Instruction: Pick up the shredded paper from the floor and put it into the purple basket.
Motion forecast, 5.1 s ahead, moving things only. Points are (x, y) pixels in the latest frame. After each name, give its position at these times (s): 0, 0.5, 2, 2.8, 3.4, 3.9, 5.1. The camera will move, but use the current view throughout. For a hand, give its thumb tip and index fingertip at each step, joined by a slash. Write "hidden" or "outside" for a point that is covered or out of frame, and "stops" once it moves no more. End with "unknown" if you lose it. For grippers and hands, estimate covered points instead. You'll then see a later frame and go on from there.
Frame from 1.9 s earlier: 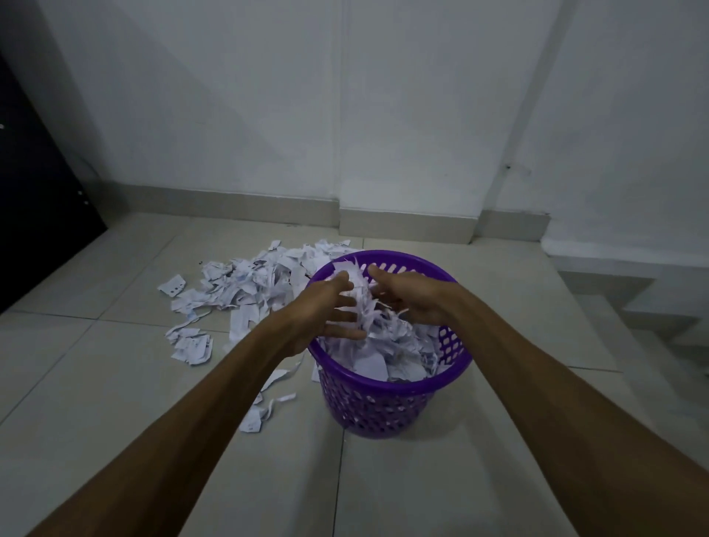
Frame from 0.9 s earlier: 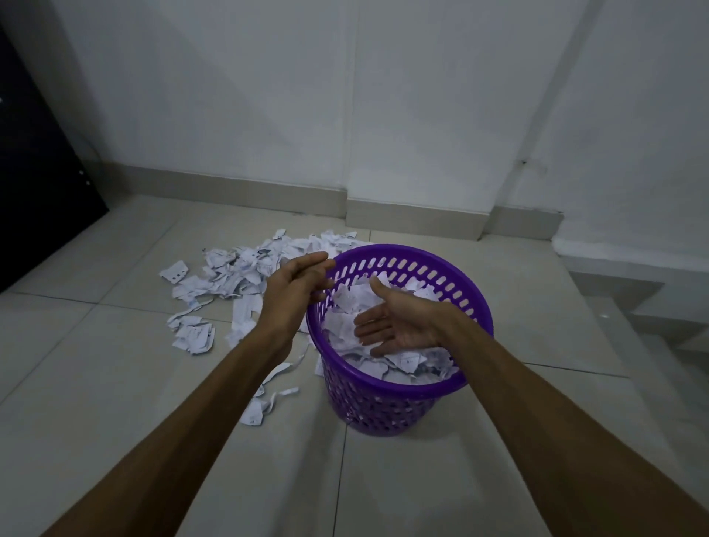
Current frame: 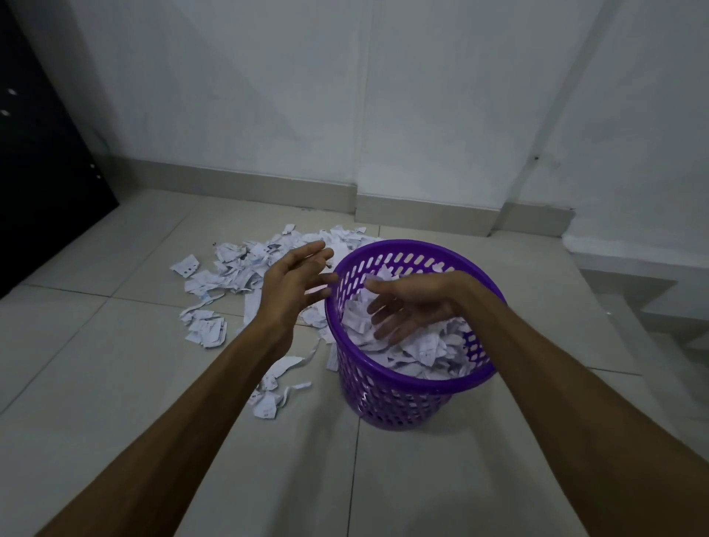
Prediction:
small bunch of paper scraps: (271, 393) (271, 393) (222, 361) (220, 386) (217, 382) (242, 300) (372, 288)
left hand: (322, 255)/(327, 244) (227, 266)/(230, 264) (215, 341)/(225, 333) (226, 397)/(223, 366) (199, 385)/(199, 373) (209, 313)/(215, 307) (328, 277)/(336, 288)
right hand: (365, 286)/(371, 311) (260, 198)/(262, 215) (209, 353)/(234, 332) (190, 436)/(227, 356) (208, 393)/(213, 388) (226, 290)/(230, 290) (353, 285)/(358, 283)

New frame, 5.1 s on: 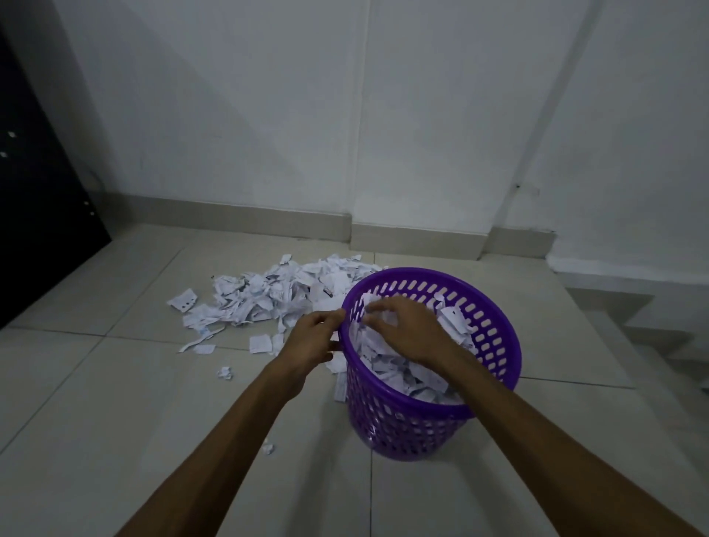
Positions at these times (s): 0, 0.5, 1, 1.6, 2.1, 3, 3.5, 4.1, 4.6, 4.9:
bunch of torn paper pieces: hidden hidden hidden hidden (226, 350) (220, 359) (215, 376) (213, 385) (250, 337) (266, 274)
left hand: (340, 308)/(347, 317) (291, 321)/(292, 316) (227, 408)/(229, 402) (201, 381)/(211, 365) (167, 324)/(166, 314) (216, 362)/(207, 349) (204, 384)/(201, 366) (190, 380)/(194, 368) (213, 344)/(216, 332) (242, 289)/(252, 285)
right hand: (364, 313)/(367, 311) (299, 279)/(308, 282) (266, 458)/(260, 437) (246, 346)/(261, 322) (191, 376)/(231, 323) (203, 384)/(240, 335) (191, 405)/(224, 343) (214, 382)/(215, 379) (244, 336)/(246, 342) (268, 269)/(255, 277)

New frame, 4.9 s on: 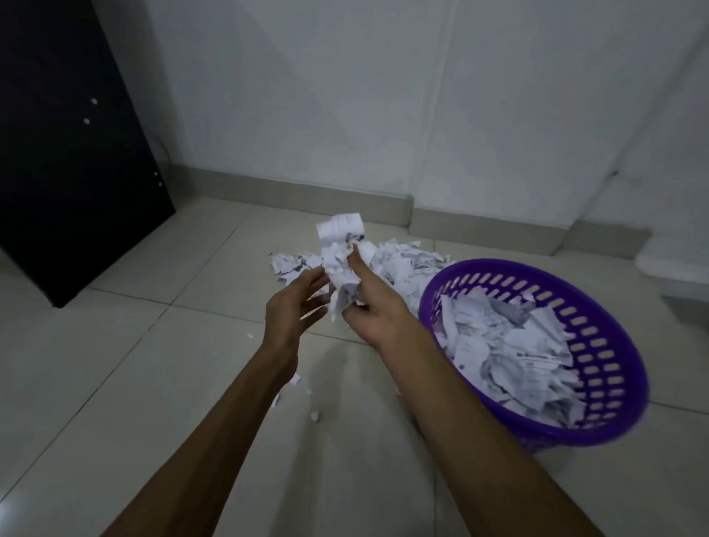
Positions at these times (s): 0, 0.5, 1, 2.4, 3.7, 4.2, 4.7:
bunch of torn paper pieces: (343, 257) (473, 298) (473, 333) hidden hidden hidden hidden
few white paper scraps: (275, 387) (275, 387) (275, 387) (277, 382) (329, 420) (321, 422) (320, 425)
left hand: (318, 272)/(327, 268) (444, 310)/(432, 285) (439, 306)/(429, 285) (266, 401)/(261, 372) (317, 429)/(321, 393) (321, 432)/(320, 407) (305, 424)/(311, 400)
right hand: (345, 252)/(330, 260) (470, 276)/(473, 289) (472, 302)/(477, 285) (315, 418)/(318, 386) (353, 448)/(361, 403) (327, 439)/(329, 418) (322, 425)/(324, 423)

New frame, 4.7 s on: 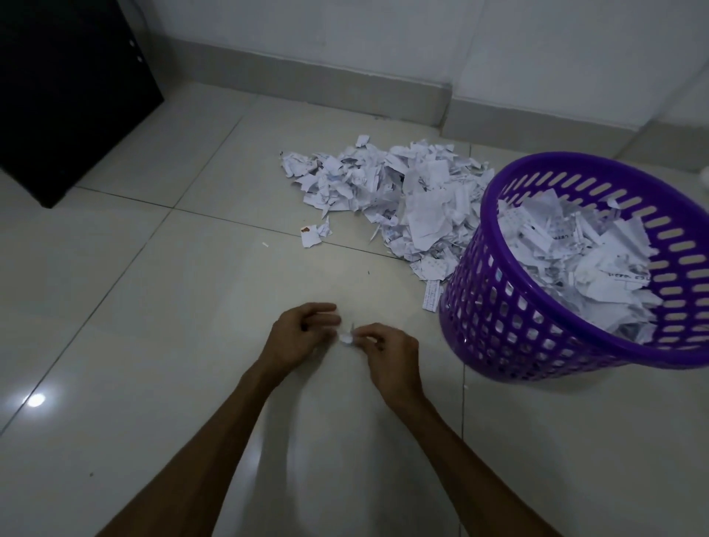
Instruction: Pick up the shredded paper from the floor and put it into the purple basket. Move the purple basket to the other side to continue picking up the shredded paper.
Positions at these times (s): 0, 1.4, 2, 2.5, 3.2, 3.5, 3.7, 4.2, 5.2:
purple plastic basket: (578, 268) (569, 281) (407, 205) (200, 214) (176, 216) stops
paper bundle with large piece: (428, 218) (428, 218) (428, 218) (428, 218) (428, 218) (428, 218) (428, 218) (428, 218) (428, 201)
left hand: (332, 334)/(336, 311) (514, 234)/(504, 210) (294, 142)/(291, 123) (68, 176)/(77, 161) outside (179, 86)/(142, 47) (280, 86)/(247, 40) (408, 229)/(394, 205) (407, 197)/(398, 177)
right hand: (349, 335)/(351, 334) (698, 229)/outside (528, 106)/(522, 143) (247, 117)/(329, 117) (264, 112)/(300, 106) (322, 118)/(348, 111) (394, 136)/(406, 127) (449, 195)/(477, 185) (428, 196)/(438, 185)

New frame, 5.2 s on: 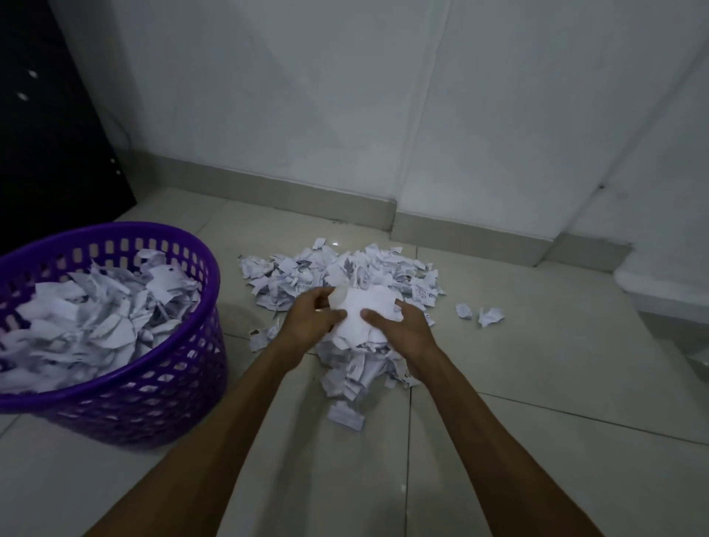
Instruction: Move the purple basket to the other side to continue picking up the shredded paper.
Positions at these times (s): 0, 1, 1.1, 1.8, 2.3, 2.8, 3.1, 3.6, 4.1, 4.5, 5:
paper bundle with large piece: (361, 317) (99, 202) (90, 210) (89, 281) (63, 341) (63, 341) (63, 341) (63, 341) (63, 341) hidden hidden
left hand: (343, 312)/(336, 291) (81, 197)/(83, 179) (69, 206)/(71, 186) (74, 254)/(80, 246) (68, 272)/(77, 261) (71, 284)/(87, 282) (71, 281)/(84, 282) (156, 198)/(165, 191) (343, 246)/(343, 242) (351, 290)/(348, 281) (354, 309)/(350, 293)
right hand: (362, 312)/(372, 299) (102, 195)/(127, 195) (93, 204)/(118, 201) (111, 257)/(135, 241) (72, 231)/(94, 286) (93, 226)/(98, 263) (83, 290)/(103, 334) (210, 185)/(194, 209) (387, 258)/(384, 273) (366, 288)/(389, 285) (361, 309)/(374, 303)

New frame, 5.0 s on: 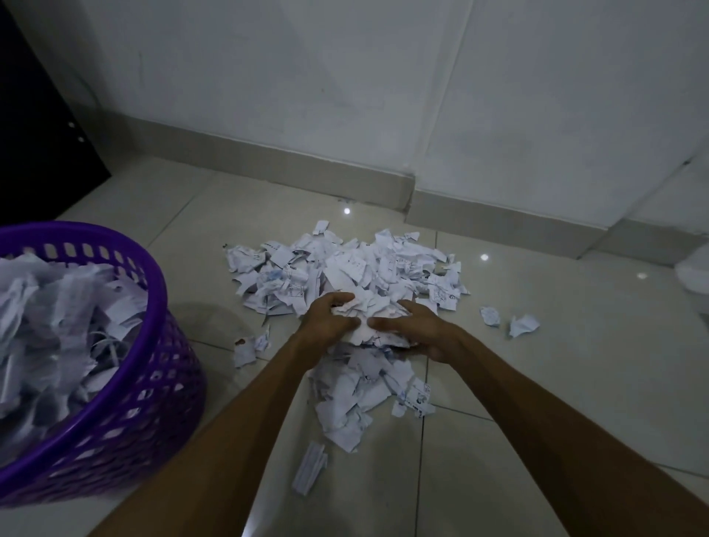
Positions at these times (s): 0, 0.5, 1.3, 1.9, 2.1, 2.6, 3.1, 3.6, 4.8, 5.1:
clump of shredded paper: (371, 319) (375, 304) outside hidden hidden hidden hidden hidden hidden hidden
left hand: (358, 322)/(353, 299) (361, 302)/(356, 272) (154, 215)/(143, 178) outside outside outside outside outside (23, 300)/(68, 314) (41, 305)/(87, 307)
right hand: (366, 321)/(384, 307) (383, 300)/(389, 286) (208, 222)/(231, 205) outside/(40, 259) outside/(63, 226) outside outside/(72, 335) (11, 250)/(50, 303) (65, 289)/(129, 336) (57, 290)/(138, 321)

